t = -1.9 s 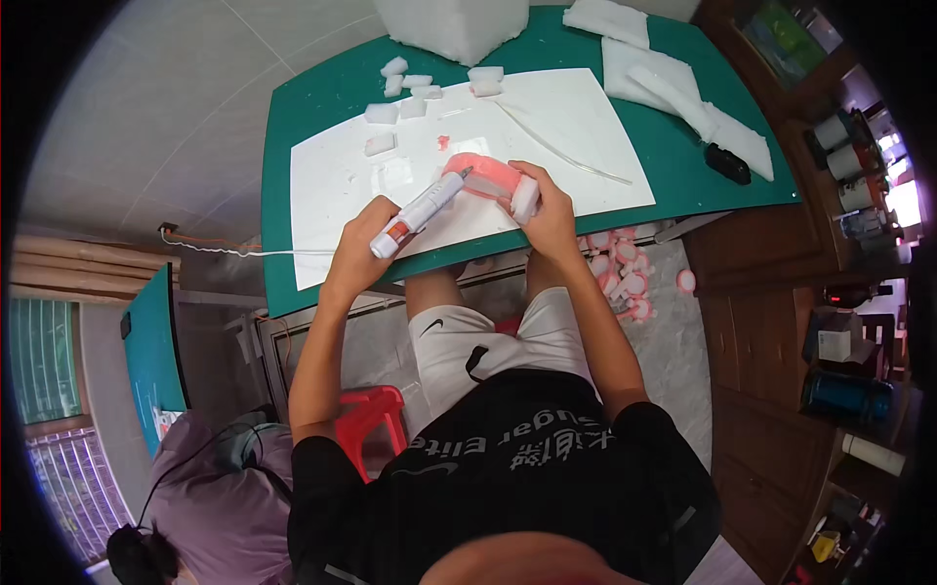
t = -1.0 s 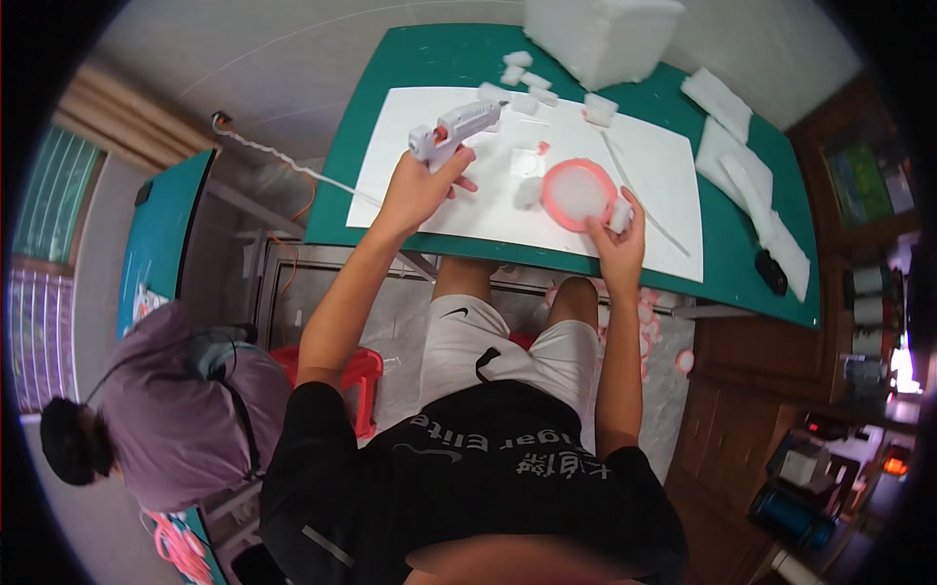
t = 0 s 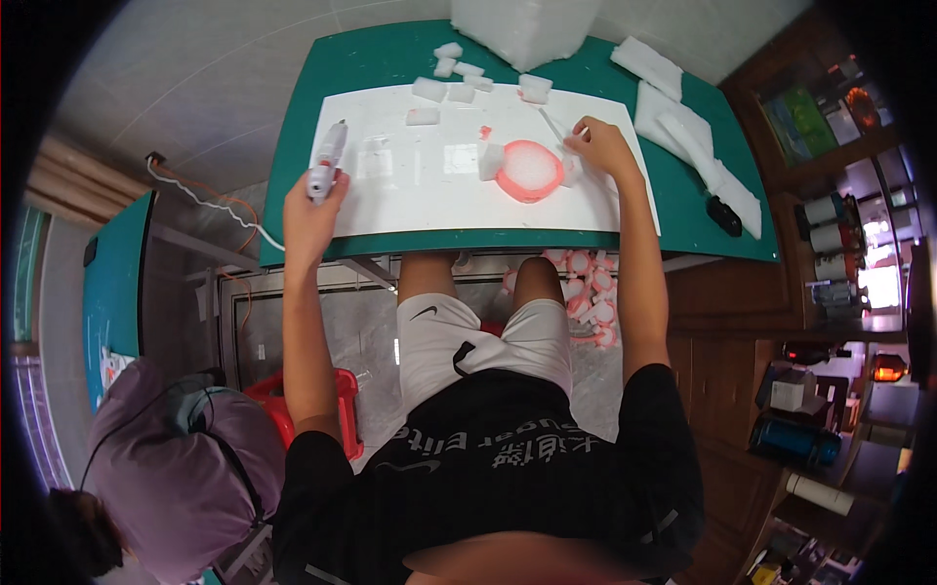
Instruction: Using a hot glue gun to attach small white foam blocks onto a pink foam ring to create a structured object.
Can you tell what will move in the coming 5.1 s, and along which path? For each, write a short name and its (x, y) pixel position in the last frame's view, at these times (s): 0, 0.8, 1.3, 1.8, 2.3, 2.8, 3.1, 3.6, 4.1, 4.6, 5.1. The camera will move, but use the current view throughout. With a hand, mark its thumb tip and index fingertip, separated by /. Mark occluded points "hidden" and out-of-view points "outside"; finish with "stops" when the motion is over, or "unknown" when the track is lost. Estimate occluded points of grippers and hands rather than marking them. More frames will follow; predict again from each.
white hot glue gun: (328, 158) (370, 115) (387, 119) (391, 124) (396, 128) (393, 132) (408, 142) (323, 118) (333, 94) (363, 73) (357, 81)
long translucent glue stick: (564, 140) (429, 246) (435, 223) (448, 250) (453, 221) (448, 221) (448, 222) (324, 273) (276, 225) (382, 75) (327, 96)
left hand: (341, 176)/(334, 174) (378, 159)/(365, 135) (395, 157)/(384, 135) (399, 161)/(387, 139) (402, 167)/(387, 144) (406, 176)/(388, 151) (412, 184)/(401, 158) (358, 137)/(355, 146) (355, 113)/(353, 116) (379, 95)/(373, 95) (373, 100)/(371, 96)
right hand: (573, 137)/(578, 131) (435, 257)/(426, 271) (437, 233)/(428, 251) (451, 228)/(437, 258) (451, 232)/(445, 236) (451, 230)/(443, 243) (448, 228)/(432, 249) (470, 266)/(449, 265) (470, 333)/(473, 332) (460, 322)/(462, 322) (474, 291)/(477, 290)

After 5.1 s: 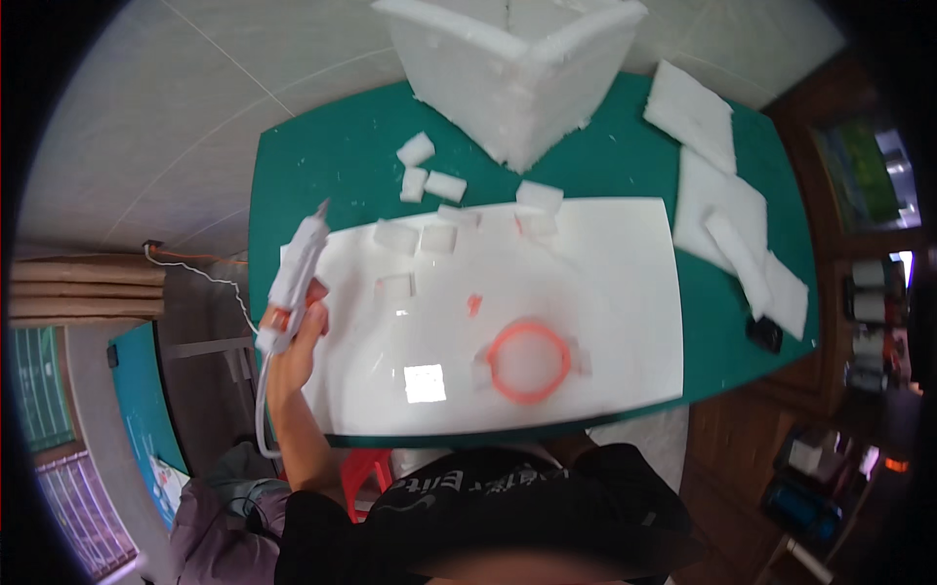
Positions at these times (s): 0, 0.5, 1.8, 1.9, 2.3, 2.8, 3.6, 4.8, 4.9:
white hot glue gun: (296, 275) (290, 432) (374, 460) (364, 466) (364, 572) (438, 579) (449, 544) (362, 452) (358, 430)
pink foam ring with white blocks attached: (529, 361) (529, 361) (525, 363) (521, 370) (505, 373) (494, 372) (486, 380) (503, 376) (506, 376)
long translucent glue stick: (261, 409) (275, 436) (301, 463) (299, 462) (303, 518) (355, 546) (357, 529) (344, 492) (347, 479)
left hand: (322, 305)/(320, 289) (391, 302)/(374, 293) (382, 271)/(365, 265) (383, 275)/(367, 269) (388, 324)/(375, 305) (429, 397)/(414, 388) (433, 397)/(407, 386) (352, 339)/(337, 320) (349, 337)/(336, 313)
right hand: (494, 371)/(498, 365) (500, 414)/(505, 396) (522, 350)/(542, 306) (522, 355)/(542, 311) (522, 353)/(531, 309) (498, 350)/(516, 316) (483, 356)/(503, 324) (511, 355)/(529, 318) (514, 356)/(532, 319)

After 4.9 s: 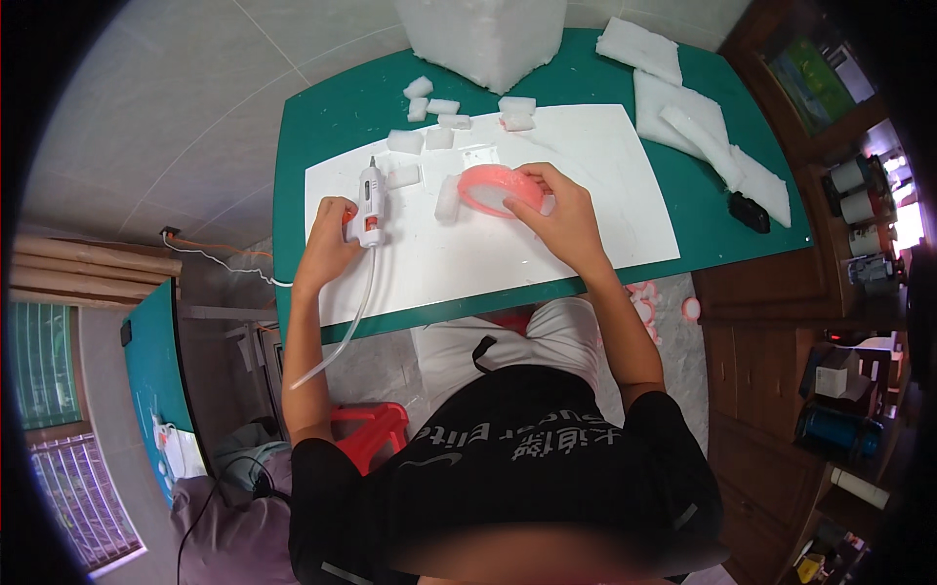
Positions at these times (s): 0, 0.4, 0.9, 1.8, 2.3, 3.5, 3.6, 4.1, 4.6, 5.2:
long translucent glue stick: (351, 329) (377, 311) (406, 331) stops
small white foam block: (404, 175) (404, 175) (409, 170) (487, 200) (486, 199) (493, 181) (494, 181) (485, 176) stops
left hand: (362, 235)/(353, 211) (341, 231)/(338, 206) (402, 181)/(405, 162) (485, 225)/(486, 197) (485, 223)/(490, 197) (493, 199)/(496, 181) (493, 198)/(496, 180) (491, 192)/(494, 174) (488, 193)/(491, 174) (484, 193)/(484, 175)
right hand: (509, 204)/(520, 174) (505, 206)/(516, 177) (506, 211)/(515, 183) (500, 217)/(509, 197) (499, 215)/(509, 197) (498, 202)/(507, 177) (499, 203)/(507, 175) (584, 198)/(584, 195) (570, 205)/(572, 202) (570, 207)/(571, 204)

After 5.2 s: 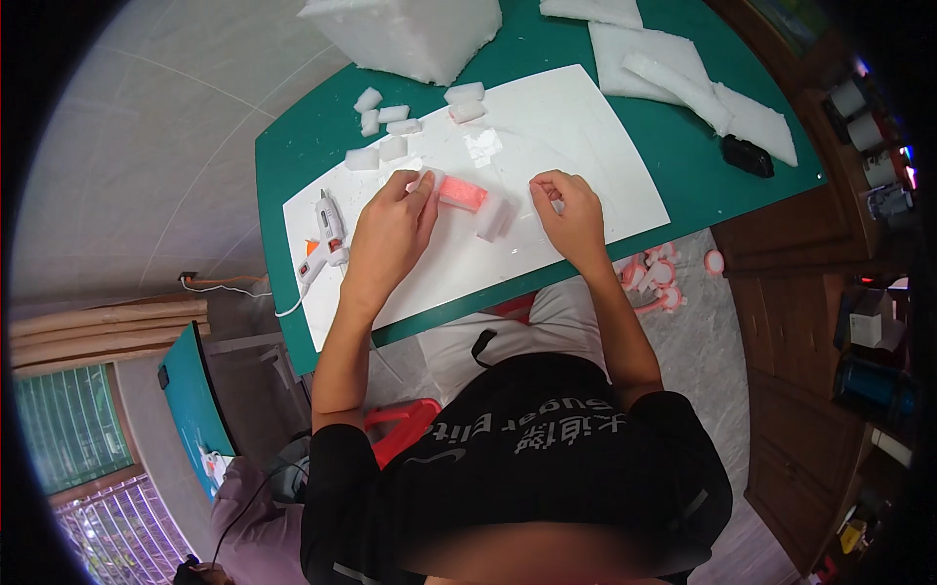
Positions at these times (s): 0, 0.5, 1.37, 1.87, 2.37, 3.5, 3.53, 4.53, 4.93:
pink foam ring with white blocks attached: (460, 195) (461, 193) (463, 195) (452, 199) (453, 203) (432, 187) (430, 185) (430, 213) (425, 213)
long translucent glue stick: (376, 352) (376, 352) (376, 352) (376, 352) (376, 352) (376, 352) (376, 352) (355, 328) (361, 326)
small white foam block: (423, 184) (424, 182) (426, 184) (414, 195) (414, 199) (379, 197) (376, 198) (422, 244) (420, 244)
left hand: (433, 199)/(431, 179) (435, 196)/(435, 176) (435, 202)/(435, 181) (421, 198)/(412, 182) (430, 213)/(406, 181) (412, 206)/(407, 180) (407, 203)/(403, 179) (321, 273)/(311, 241) (328, 266)/(320, 231)

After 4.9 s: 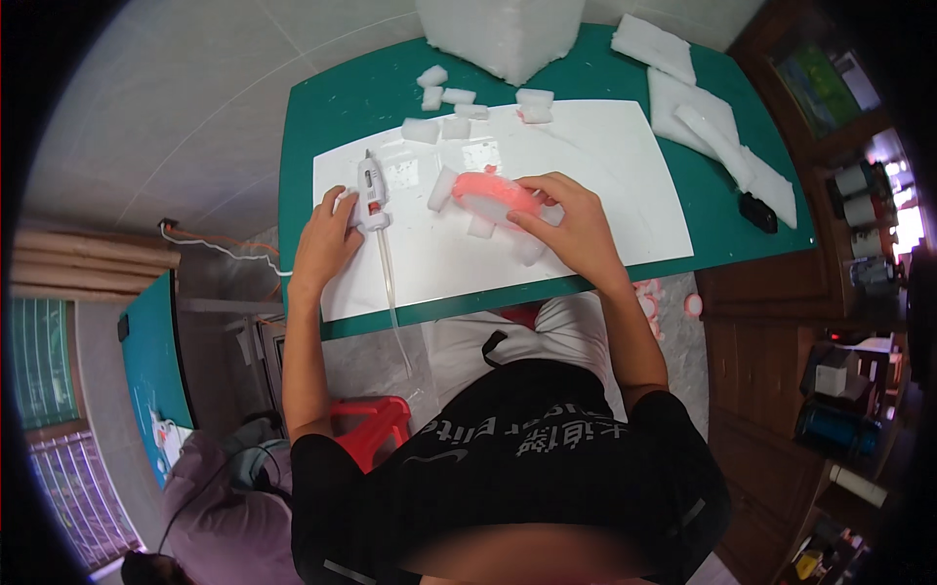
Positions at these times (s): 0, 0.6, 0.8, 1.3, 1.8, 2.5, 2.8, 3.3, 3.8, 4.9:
white hot glue gun: (370, 190) (361, 192) (336, 186) (420, 227) (439, 235) (425, 229) (420, 223) (426, 219) (415, 202) (378, 208)
long translucent glue stick: (391, 300) (386, 296) (303, 345) (272, 351) (291, 344) (278, 332) (276, 329) (279, 326) (263, 313) (386, 315)
left hand: (351, 233)/(352, 194) (341, 235)/(338, 206) (322, 233)/(320, 207) (397, 261)/(402, 241) (421, 264)/(419, 259) (409, 259)/(407, 248) (408, 254)/(402, 241) (408, 250)/(412, 237) (395, 242)/(402, 210) (349, 250)/(353, 210)
right hand: (516, 217)/(521, 184) (510, 221)/(514, 189) (509, 221)/(514, 190) (504, 224)/(508, 189) (500, 229)/(506, 187) (500, 228)/(506, 182) (498, 229)/(504, 182) (498, 228)/(504, 179) (500, 228)/(507, 175) (505, 225)/(509, 176)

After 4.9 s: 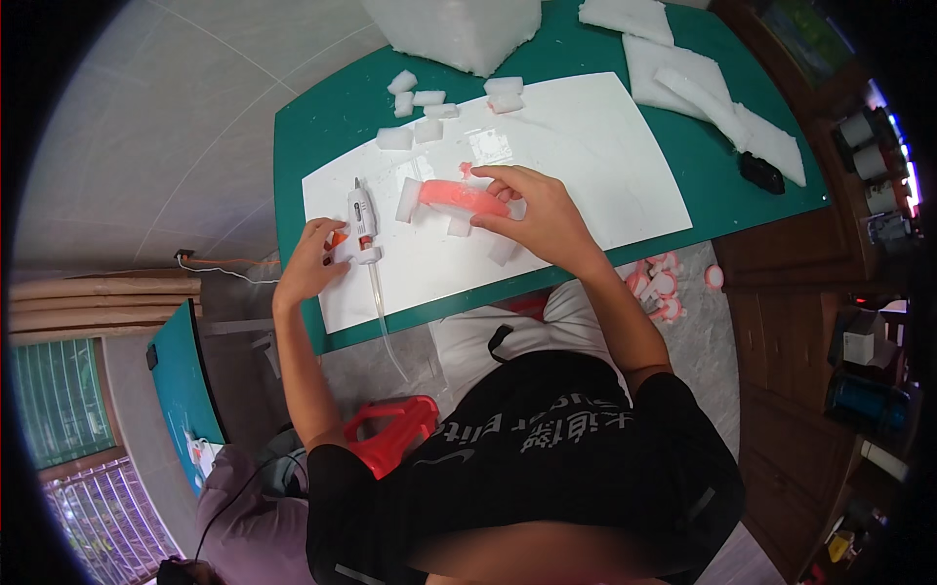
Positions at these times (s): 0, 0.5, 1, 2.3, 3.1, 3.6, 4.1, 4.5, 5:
small white foam block: (394, 137) (394, 137) (394, 137) (400, 151) (436, 214) (439, 208) (446, 205) stops
left hand: (345, 263)/(343, 225) (323, 191)/(323, 184) (333, 172)/(332, 179) (406, 158)/(392, 138) (444, 226)/(440, 199) stops
right hand: (478, 222)/(477, 172) (478, 221)/(473, 170) (477, 222)/(476, 174) (463, 228)/(461, 181) (466, 225)/(468, 198) stops

